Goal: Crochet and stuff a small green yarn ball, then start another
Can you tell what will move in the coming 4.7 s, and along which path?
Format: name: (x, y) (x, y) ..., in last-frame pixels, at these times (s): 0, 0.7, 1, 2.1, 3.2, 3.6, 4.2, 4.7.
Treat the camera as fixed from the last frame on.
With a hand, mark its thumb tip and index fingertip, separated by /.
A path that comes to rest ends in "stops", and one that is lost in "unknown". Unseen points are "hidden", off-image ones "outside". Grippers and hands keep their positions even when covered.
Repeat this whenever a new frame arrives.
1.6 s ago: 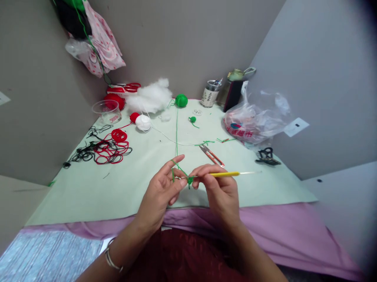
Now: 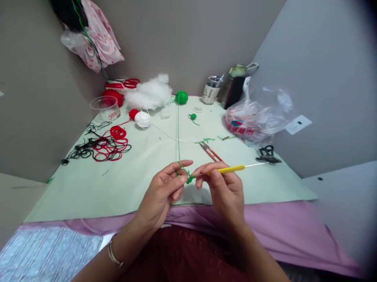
yellow-handled crochet hook: (230, 169) (225, 188) (241, 180) (228, 186) (228, 200) (223, 197) (233, 171) (240, 185)
right hand: (211, 171)/(200, 173) (196, 180)/(188, 177) (212, 174)/(203, 173) (199, 177)/(190, 175) (200, 183)/(192, 177) (196, 182)/(188, 176) (210, 172)/(200, 174) (208, 179)/(199, 177)

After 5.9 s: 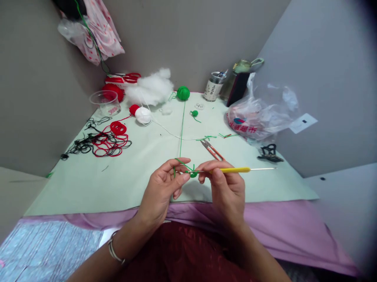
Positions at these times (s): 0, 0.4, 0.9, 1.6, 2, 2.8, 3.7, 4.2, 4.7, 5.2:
yellow-handled crochet hook: (234, 170) (238, 185) (238, 185) (236, 184) (236, 187) (236, 182) (237, 183) (234, 190) (234, 191) (227, 205)
left hand: (196, 174)/(190, 161) (193, 174)/(187, 159) (192, 175)/(189, 162) (190, 174)/(185, 159) (191, 174)/(185, 158) (191, 170)/(185, 158) (189, 175)/(183, 157) stops
right hand: (213, 169)/(202, 169) (208, 179)/(199, 179) (206, 178)/(198, 179) (206, 177)/(197, 179) (205, 180)/(196, 182) (208, 174)/(197, 178) (210, 176)/(201, 177) (204, 180)/(195, 180) (204, 181)/(194, 181) (196, 187)/(188, 186)

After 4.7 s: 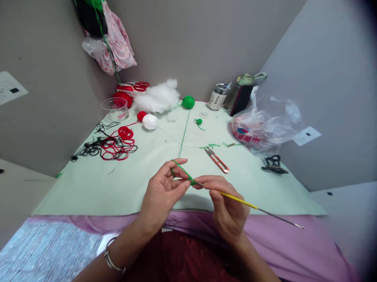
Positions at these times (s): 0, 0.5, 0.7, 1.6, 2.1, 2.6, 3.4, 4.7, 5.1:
yellow-handled crochet hook: (239, 201) (232, 215) (233, 214) (240, 204) (237, 194) (235, 188) (228, 216) (239, 197) (239, 184)
left hand: (193, 180)/(186, 162) (193, 182)/(188, 163) (193, 182)/(187, 163) (195, 181)/(187, 161) (194, 181)/(189, 161) (197, 182)/(189, 163) (187, 181)/(193, 172) (198, 179)/(193, 163) (197, 179)/(194, 163)
right hand: (209, 189)/(200, 188) (201, 194)/(193, 193) (202, 194)/(194, 192) (208, 190)/(199, 189) (209, 186)/(199, 188) (212, 183)/(202, 184) (200, 193)/(191, 191) (210, 186)/(202, 184) (214, 180)/(206, 181)

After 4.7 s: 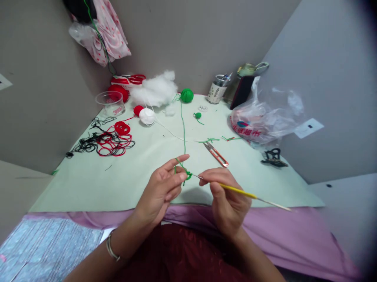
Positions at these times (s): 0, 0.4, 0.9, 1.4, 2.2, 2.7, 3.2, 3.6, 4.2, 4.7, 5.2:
yellow-handled crochet hook: (238, 191) (238, 178) (235, 182) (230, 182) (232, 196) (232, 172) (244, 190) (234, 218) (249, 190) (225, 199) (231, 183)
small green crochet piece with working yarn: (188, 175) (191, 177) (195, 180) (193, 178) (192, 175) (194, 178) (192, 178) (194, 177) (191, 174) (191, 175) (195, 177)
left hand: (195, 174)/(191, 158) (195, 174)/(192, 158) (198, 178)/(196, 159) (198, 178)/(195, 164) (197, 173)/(196, 161) (198, 178)/(196, 165) (194, 175)/(195, 165) (197, 178)/(194, 162) (194, 172)/(191, 157) (199, 177)/(196, 163) (200, 178)/(198, 166)
right hand: (208, 180)/(199, 179) (212, 174)/(204, 175) (211, 176)/(201, 176) (206, 174)/(198, 175) (205, 179)/(198, 174) (213, 170)/(204, 171) (214, 183)/(204, 181) (203, 191)/(194, 185) (219, 178)/(211, 177) (199, 183)/(192, 177) (205, 177)/(199, 175)

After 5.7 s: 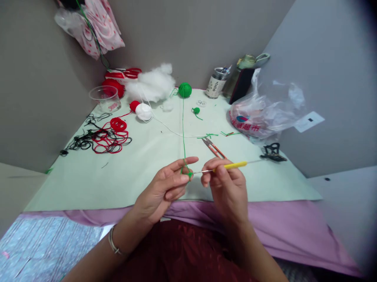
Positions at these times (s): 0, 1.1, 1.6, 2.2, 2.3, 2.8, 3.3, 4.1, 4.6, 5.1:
yellow-handled crochet hook: (233, 166) (239, 169) (227, 207) (248, 182) (247, 182) (236, 207) (236, 178) (234, 171) (244, 188) (227, 212)
left hand: (194, 176)/(198, 160) (194, 174)/(194, 164) (191, 177)/(194, 165) (195, 175)/(194, 164) (194, 175)/(193, 162) (191, 178)/(191, 166) (197, 175)/(194, 159) (196, 175)/(195, 165) (193, 174)/(192, 163) (196, 174)/(195, 159)
right hand: (217, 165)/(208, 169) (219, 168)/(209, 173) (202, 185)/(192, 182) (220, 176)/(210, 178) (219, 177)/(209, 180) (203, 187)/(193, 184) (211, 173)/(201, 175) (212, 169)/(202, 170) (212, 181)/(201, 180) (203, 185)/(193, 179)

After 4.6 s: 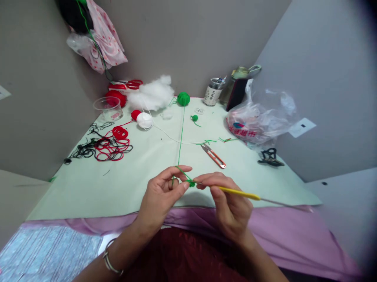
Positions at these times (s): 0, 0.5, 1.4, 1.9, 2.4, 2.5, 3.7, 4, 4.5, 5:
yellow-handled crochet hook: (240, 193) (225, 217) (231, 189) (233, 176) (233, 212) (209, 222) (209, 214) (232, 182) (233, 174) (211, 219)
right hand: (210, 187)/(199, 186) (202, 190)/(192, 185) (206, 180)/(199, 180) (216, 175)/(206, 178) (202, 192)/(191, 188) (196, 194)/(185, 189) (196, 188)/(188, 182) (209, 178)/(200, 178) (217, 174)/(207, 178) (197, 192)/(187, 187)

